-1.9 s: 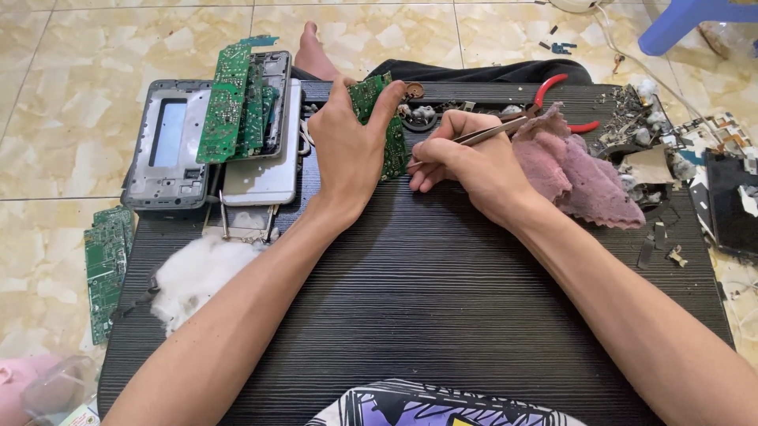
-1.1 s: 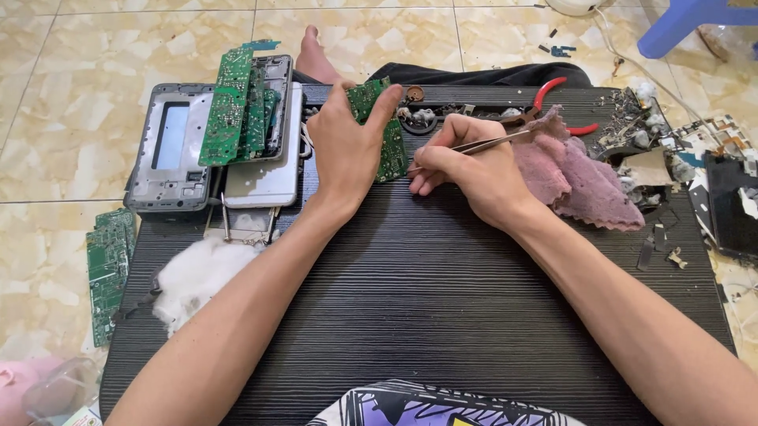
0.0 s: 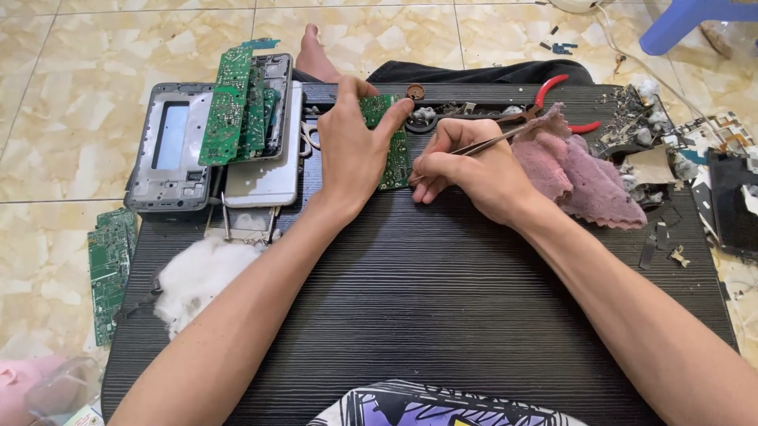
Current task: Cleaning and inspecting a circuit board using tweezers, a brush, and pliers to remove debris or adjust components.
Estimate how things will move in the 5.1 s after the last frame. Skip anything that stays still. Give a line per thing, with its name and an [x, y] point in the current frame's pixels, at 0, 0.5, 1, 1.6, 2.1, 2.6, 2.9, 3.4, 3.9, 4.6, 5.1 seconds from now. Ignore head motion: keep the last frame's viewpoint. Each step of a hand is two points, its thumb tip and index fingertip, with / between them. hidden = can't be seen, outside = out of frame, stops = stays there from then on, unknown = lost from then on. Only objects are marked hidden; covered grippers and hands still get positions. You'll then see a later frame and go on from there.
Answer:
small green circuit board: [388, 142] [390, 145] [390, 146] [389, 146] [385, 136] [385, 130] stops
curved metal tweezers: [476, 147] [477, 149] [467, 152] [467, 157] [473, 143] [492, 138] [501, 133] [499, 133] stops
left hand: [408, 102]/[373, 100] [402, 106]/[374, 97] [399, 107]/[372, 102] [396, 101]/[363, 97] [383, 89]/[352, 89] [381, 101]/[358, 96] [395, 120]/[376, 99] [401, 118]/[396, 88] [401, 117]/[397, 87] [395, 110]/[391, 83] [396, 112]/[391, 87]
right hand: [420, 164]/[434, 168] [431, 152]/[431, 154] [420, 170]/[438, 161] [417, 180]/[427, 168] [424, 152]/[441, 151] [441, 140]/[450, 140] [448, 135]/[455, 134] [437, 139]/[448, 141] [438, 136]/[463, 150] [442, 122]/[448, 143] [434, 130]/[446, 151]

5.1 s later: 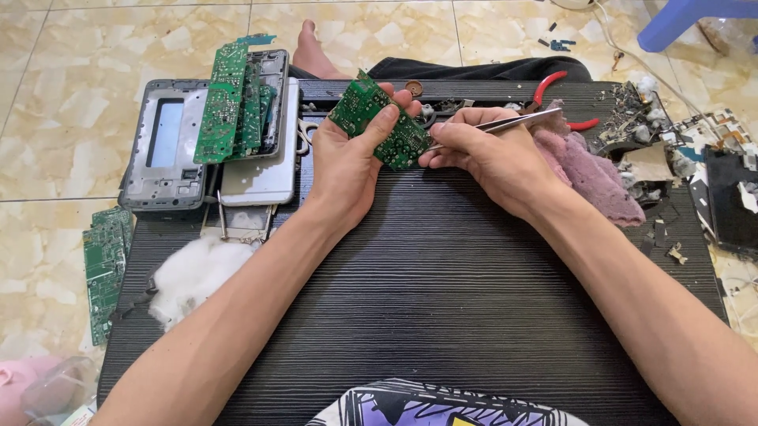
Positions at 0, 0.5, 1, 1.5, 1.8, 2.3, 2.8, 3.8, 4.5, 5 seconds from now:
small green circuit board: [380, 122] [377, 123] [369, 124] [376, 124] [410, 123] [424, 135] [421, 134] [399, 127] [398, 126] [393, 120]
curved metal tweezers: [497, 125] [499, 122] [475, 183] [468, 187] stops
red-handled pliers: [535, 106] [535, 106] [535, 106] [535, 106] [535, 106] [535, 106] [535, 106] [520, 100] [496, 119] [466, 119]
left hand: [394, 108]/[389, 83] [390, 106]/[386, 86] [364, 101]/[351, 94] [377, 99]/[360, 104] [405, 113]/[366, 99] [434, 139]/[432, 124] [428, 140]/[427, 125] [407, 128]/[402, 116] [403, 125]/[399, 116] [400, 124]/[395, 115]
right hand: [433, 127]/[445, 148] [438, 133]/[453, 151] [446, 154]/[447, 150] [457, 143]/[437, 130] [448, 131]/[450, 117] [450, 131]/[446, 114] [481, 107]/[475, 98] [523, 94]/[538, 95] [511, 135]/[520, 151] [474, 124]/[485, 134]

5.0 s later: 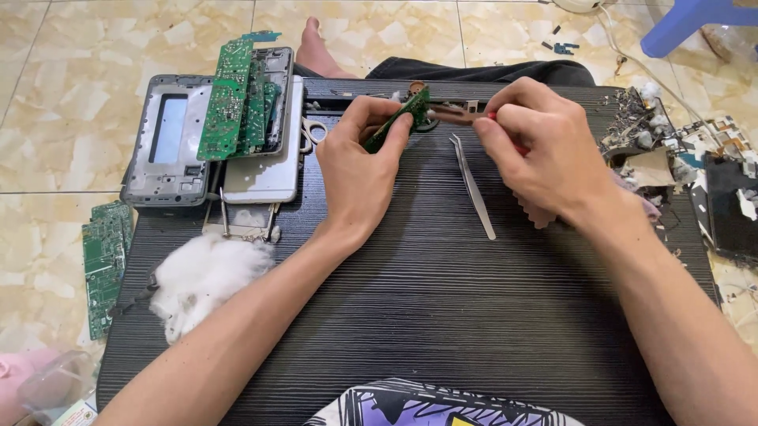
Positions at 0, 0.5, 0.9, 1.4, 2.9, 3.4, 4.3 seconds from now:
red-handled pliers: [480, 118] [454, 123] [458, 126] [452, 123] [464, 122] [461, 120] [452, 125]
left hand: [407, 122]/[402, 113] [401, 118]/[396, 110] [403, 124]/[405, 110] [403, 127]/[406, 113] [395, 120]/[388, 101] [397, 126]/[390, 109] [402, 138]/[401, 119]
right hand: [482, 124]/[492, 134] [462, 111]/[459, 161] [466, 112]/[464, 170] [463, 122]/[479, 175] [455, 123]/[484, 157] [447, 130]/[467, 146] [449, 133]/[471, 159]

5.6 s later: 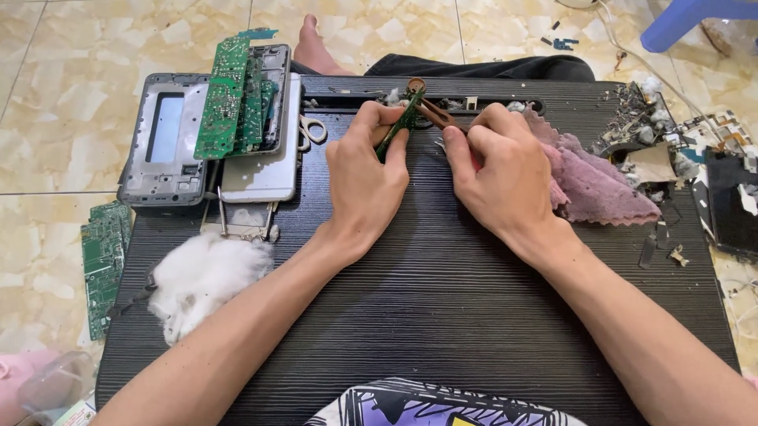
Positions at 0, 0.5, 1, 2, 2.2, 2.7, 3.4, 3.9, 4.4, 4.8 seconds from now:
small green circuit board: [400, 122] [402, 122] [400, 119] [398, 124] [391, 123] [401, 159] [396, 159] [397, 161] [419, 151] [397, 140]
red-handled pliers: [447, 121] [445, 121] [443, 118] [445, 119] [474, 119] [496, 133] [554, 141] stops
thin metal pick tool: [221, 209] [221, 209] [221, 209] [221, 209] [221, 209] [221, 209] hidden hidden hidden [453, 118]
small cotton tuft: hidden hidden hidden hidden hidden hidden hidden hidden [254, 143] [456, 89]
left hand: [404, 131]/[407, 113] [402, 133]/[407, 115] [402, 132]/[405, 115] [399, 134]/[402, 113] [391, 129]/[390, 108] [400, 157]/[400, 135] [422, 176]/[393, 134] [422, 179]/[394, 139] [422, 177]/[400, 128] [408, 165]/[406, 111]
right hand: [446, 130]/[478, 169] [446, 131]/[480, 173] [446, 129]/[479, 173] [447, 131]/[483, 177] [471, 128]/[503, 164] [485, 146]/[515, 147] [220, 232]/[221, 236] [203, 225]/[208, 230] [305, 147]/[269, 125] [469, 95]/[465, 93]

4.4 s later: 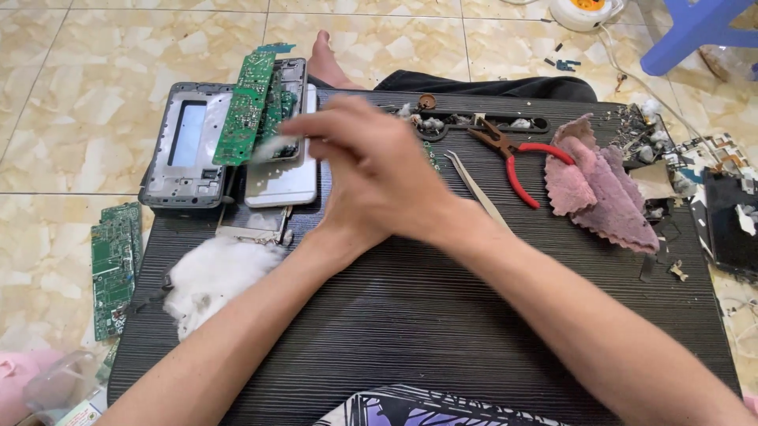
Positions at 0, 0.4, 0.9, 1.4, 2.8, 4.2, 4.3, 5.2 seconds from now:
small green circuit board: [429, 159] [409, 148] [414, 148] [406, 177] [406, 177] [416, 148] stops
thin metal pick tool: hidden [460, 128] [473, 132] hidden hidden [469, 127] [467, 127] [479, 126]
small cotton tuft: [270, 148] [464, 100] [475, 95] [417, 135] hidden hidden hidden hidden
left hand: [428, 184]/[407, 136] [415, 172]/[415, 120] [420, 171]/[419, 120] [426, 147]/[416, 125] [358, 109]/[365, 92] [414, 166]/[415, 122] [415, 162]/[414, 122] [419, 160]/[409, 131]
right hand: [319, 153]/[286, 130] [477, 106]/[473, 104] [476, 115]/[481, 91] [442, 137]/[435, 133] [450, 146]/[447, 137] [462, 146]/[476, 120] [469, 136]/[480, 114] [475, 130]/[509, 130]

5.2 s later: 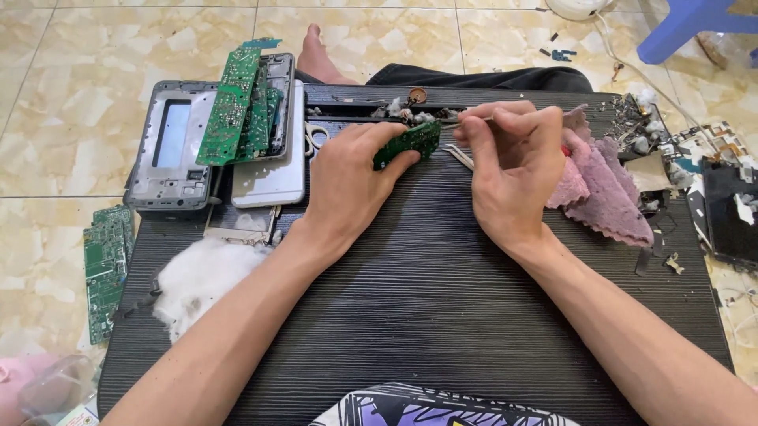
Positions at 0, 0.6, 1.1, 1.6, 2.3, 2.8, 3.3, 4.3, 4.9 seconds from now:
small green circuit board: [406, 143] [409, 144] [412, 146] [413, 144] [421, 141] [421, 139] [410, 154] [405, 170] [410, 171]
left hand: [412, 157]/[402, 127] [411, 159]/[408, 130] [413, 157]/[409, 130] [413, 157]/[410, 129] [409, 160]/[412, 134] [411, 158]/[411, 131] [416, 171]/[404, 135] [426, 197]/[404, 149] [416, 191]/[393, 131]
right hand: [467, 126]/[502, 125] [458, 127]/[507, 120] [464, 121]/[512, 121] [461, 121]/[508, 119] [459, 121]/[503, 119] [471, 114]/[513, 110] [462, 115]/[507, 113] [453, 147]/[455, 144] [459, 172]/[460, 168]

